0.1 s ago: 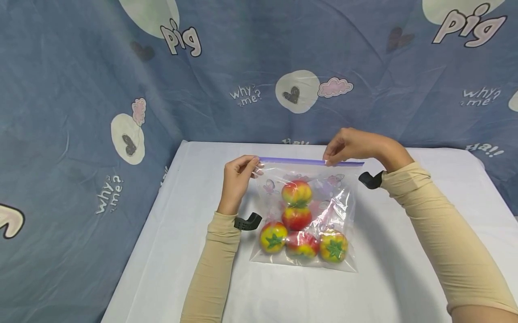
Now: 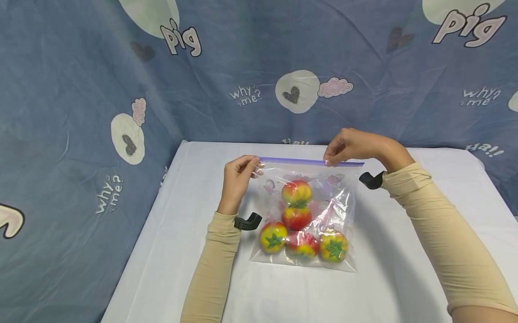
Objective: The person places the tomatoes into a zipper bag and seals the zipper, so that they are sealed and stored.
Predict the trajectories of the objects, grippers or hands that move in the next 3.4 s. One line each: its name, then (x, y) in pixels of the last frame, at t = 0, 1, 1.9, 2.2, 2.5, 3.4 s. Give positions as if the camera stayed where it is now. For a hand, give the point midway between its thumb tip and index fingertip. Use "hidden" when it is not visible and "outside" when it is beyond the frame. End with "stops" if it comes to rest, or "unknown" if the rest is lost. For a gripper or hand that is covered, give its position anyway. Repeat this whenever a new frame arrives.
right hand: (319, 165) (329, 165) (336, 164) (338, 165) (341, 165) (343, 167)

